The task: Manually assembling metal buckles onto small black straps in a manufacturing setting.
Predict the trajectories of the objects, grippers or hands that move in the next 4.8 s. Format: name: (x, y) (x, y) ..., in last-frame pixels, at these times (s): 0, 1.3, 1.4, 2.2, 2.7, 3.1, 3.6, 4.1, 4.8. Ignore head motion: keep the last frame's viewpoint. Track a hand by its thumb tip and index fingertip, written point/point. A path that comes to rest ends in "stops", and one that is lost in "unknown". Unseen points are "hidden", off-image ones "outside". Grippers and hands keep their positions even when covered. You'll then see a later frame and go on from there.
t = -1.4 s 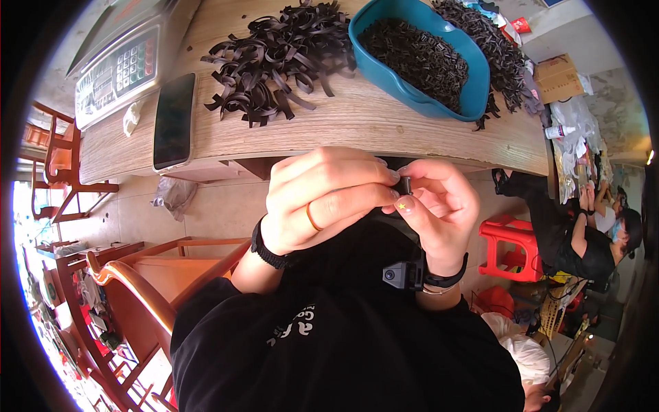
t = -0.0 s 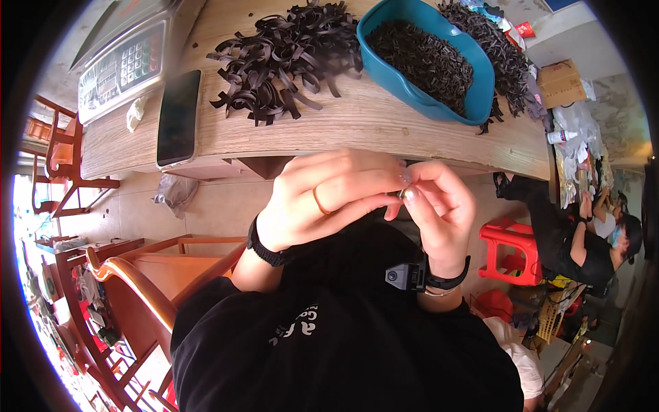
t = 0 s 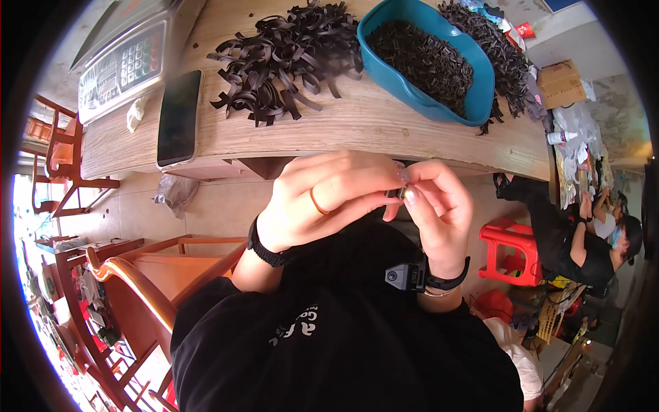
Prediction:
small black strap: (394, 193) (402, 186) (402, 186) (381, 183) (383, 168) (383, 167) (383, 167) (392, 160) hidden
small metal buckle: (403, 193) (388, 185) (387, 185) (387, 188) (389, 166) (388, 164) (391, 167) (396, 160) hidden
left hand: (388, 199)/(395, 179) (381, 200)/(387, 170) (380, 200)/(385, 171) (374, 197)/(381, 173) (371, 185)/(373, 160) (374, 183)/(375, 164) (369, 182)/(369, 166) (363, 159)/(366, 151) (320, 106)/(335, 91)
right hand: (404, 192)/(401, 181) (422, 184)/(414, 184) (421, 185)/(413, 186) (397, 183)/(376, 182) (397, 165)/(385, 167) (394, 165)/(394, 174) (395, 168)/(400, 180) (406, 157)/(413, 166) (431, 78)/(427, 65)

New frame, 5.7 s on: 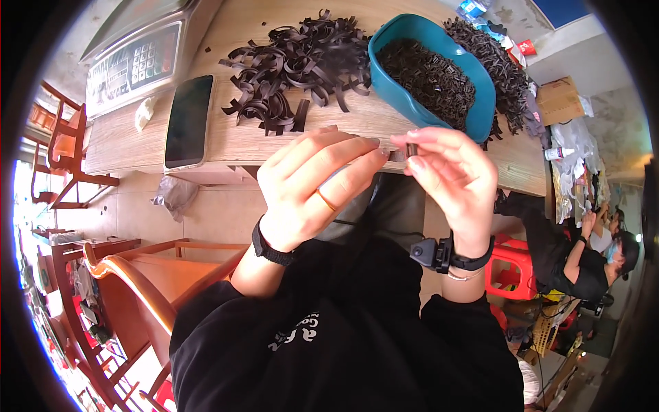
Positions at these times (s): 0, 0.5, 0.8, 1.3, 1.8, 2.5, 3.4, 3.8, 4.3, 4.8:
small black strap: (394, 156) (396, 160) (393, 161) (407, 161) (385, 158) (401, 185) (355, 171) (390, 167) (395, 171) (397, 176)
small metal buckle: (412, 150) (407, 161) (403, 164) (404, 161) (394, 167) (404, 188) (365, 176) (394, 173) (387, 173) (383, 174)
left hand: (365, 167)/(376, 150) (363, 170)/(375, 158) (363, 171)/(376, 156) (364, 166)/(379, 150) (378, 179)/(377, 161) (378, 186)/(391, 177) (344, 171)/(350, 167) (365, 179)/(380, 173) (378, 184)/(385, 157) (374, 184)/(382, 153)
right hand: (411, 161)/(411, 132) (403, 176)/(403, 145) (399, 180)/(401, 150) (399, 176)/(402, 151) (389, 183)/(402, 154) (391, 200)/(411, 172) (370, 191)/(378, 164) (396, 187)/(397, 165) (405, 172)/(399, 166) (418, 173)/(407, 167)

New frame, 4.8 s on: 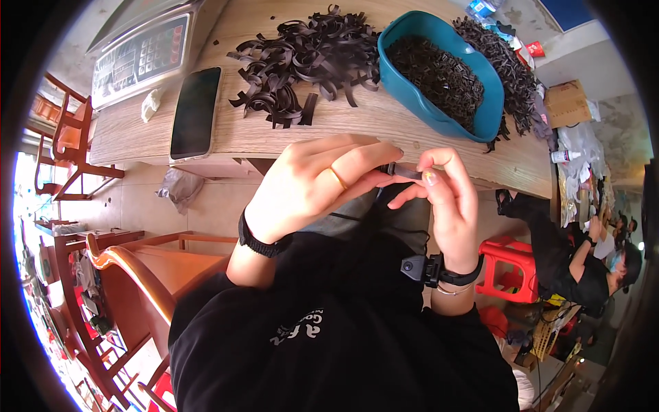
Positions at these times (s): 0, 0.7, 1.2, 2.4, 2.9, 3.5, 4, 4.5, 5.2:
small black strap: (406, 172) (389, 164) hidden hidden hidden hidden hidden hidden hidden
small black strap: (308, 109) (308, 109) (311, 108) (339, 108) (401, 160) (423, 181) (421, 177) (417, 177) (414, 175)
small metal buckle: hidden hidden hidden (450, 85) (407, 157) (418, 166) (431, 171) (420, 177) (416, 176)
left hand: (383, 179)/(392, 148) (383, 179)/(391, 136) (317, 113)/(311, 100) (329, 110)/(331, 107) (391, 172)/(391, 159) (388, 191)/(412, 174) (384, 182)/(401, 169) (378, 191)/(400, 170) (380, 180)/(398, 168)
right hand: (427, 169)/(416, 164) (401, 168)/(394, 161) (511, 118)/(509, 117) (452, 90)/(455, 90) (406, 168)/(400, 153) (425, 170)/(411, 147) (430, 179)/(425, 152) (420, 189)/(424, 170) (405, 191)/(417, 165)

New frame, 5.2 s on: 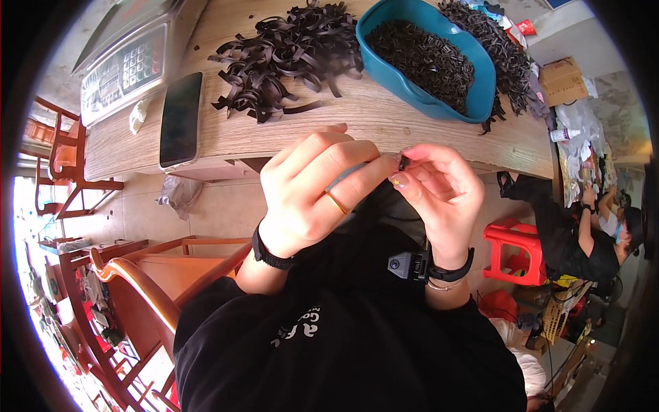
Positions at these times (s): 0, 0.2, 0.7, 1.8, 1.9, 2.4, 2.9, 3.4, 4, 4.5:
small black strap: (401, 162) (406, 159) (397, 164) (397, 193) (391, 192) (397, 193) (387, 189) (390, 190) (384, 190) (408, 205)
small metal buckle: (405, 163) (412, 161) (403, 161) (398, 186) (394, 191) (402, 194) (391, 191) (396, 192) (388, 192) (416, 205)
left hand: (367, 170)/(383, 156) (369, 171)/(390, 156) (379, 175)/(382, 167) (380, 213)/(385, 189) (383, 219)/(377, 196) (381, 211)/(383, 196) (363, 214)/(375, 193) (358, 219)/(376, 191) (354, 197)/(371, 184) (404, 221)/(411, 194)
right hand: (394, 179)/(405, 152) (404, 175)/(411, 150) (397, 179)/(407, 150) (387, 204)/(406, 170) (383, 210)/(402, 176) (388, 209)/(410, 176) (386, 206)/(401, 177) (387, 209)/(402, 179) (387, 201)/(393, 172) (416, 205)/(431, 181)

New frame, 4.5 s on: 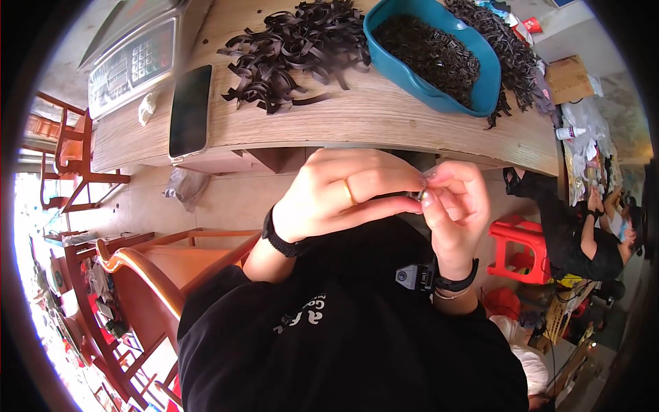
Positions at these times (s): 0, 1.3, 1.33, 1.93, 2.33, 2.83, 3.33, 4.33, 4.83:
small black strap: (413, 195) (411, 180) (411, 178) (393, 177) (392, 174) (415, 162) hidden hidden hidden
small metal buckle: (420, 195) (400, 174) (399, 173) (399, 176) (404, 173) (422, 163) hidden hidden hidden
small black strap: (311, 100) (311, 100) (311, 100) (311, 100) (311, 100) (311, 100) (326, 97) (381, 127) (405, 166)
small metal buckle: hidden hidden hidden hidden hidden hidden hidden (447, 86) (418, 166)
left hand: (409, 210)/(416, 184) (387, 186)/(398, 168) (385, 185)/(395, 165) (389, 184)/(404, 161) (388, 184)/(397, 161) (354, 138)/(366, 127) (326, 103)/(328, 85) (369, 131)/(373, 121) (394, 169)/(394, 164)
right hand: (420, 196)/(435, 172) (420, 190)/(428, 172) (423, 187)/(427, 171) (402, 180)/(395, 172) (401, 176)/(407, 181) (428, 164)/(436, 172) (488, 79)/(496, 67) (455, 91)/(447, 77) (413, 173)/(414, 152)

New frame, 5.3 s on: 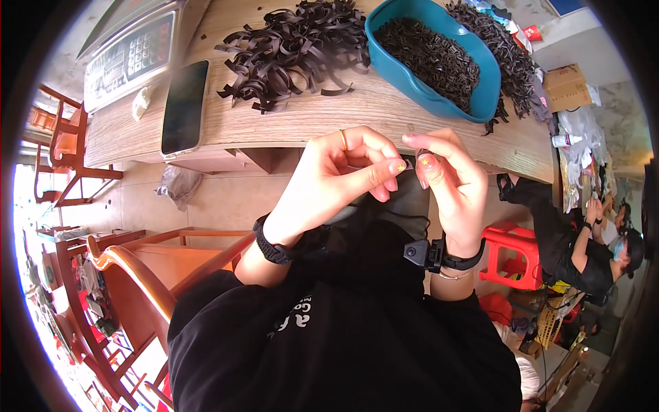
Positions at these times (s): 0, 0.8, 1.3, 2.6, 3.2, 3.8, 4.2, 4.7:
small black strap: (407, 163) (411, 195) (401, 191) (394, 183) (387, 183) (389, 187) (401, 177) (393, 171)
small metal buckle: (420, 157) (418, 196) (413, 195) (402, 183) (391, 185) (397, 189) (392, 176) (380, 170)
left hand: (395, 166)/(395, 162) (401, 197)/(399, 192) (396, 194)/(392, 180) (379, 192)/(375, 183) (376, 181)/(374, 173) (387, 202)/(397, 174) (371, 184)/(381, 165) (361, 180)/(369, 161)
right hand: (420, 159)/(410, 146) (400, 215)/(420, 186) (408, 212)/(413, 181) (399, 194)/(408, 168) (393, 189)/(394, 172) (403, 187)/(402, 180) (408, 177)/(409, 173) (416, 174)/(402, 166)

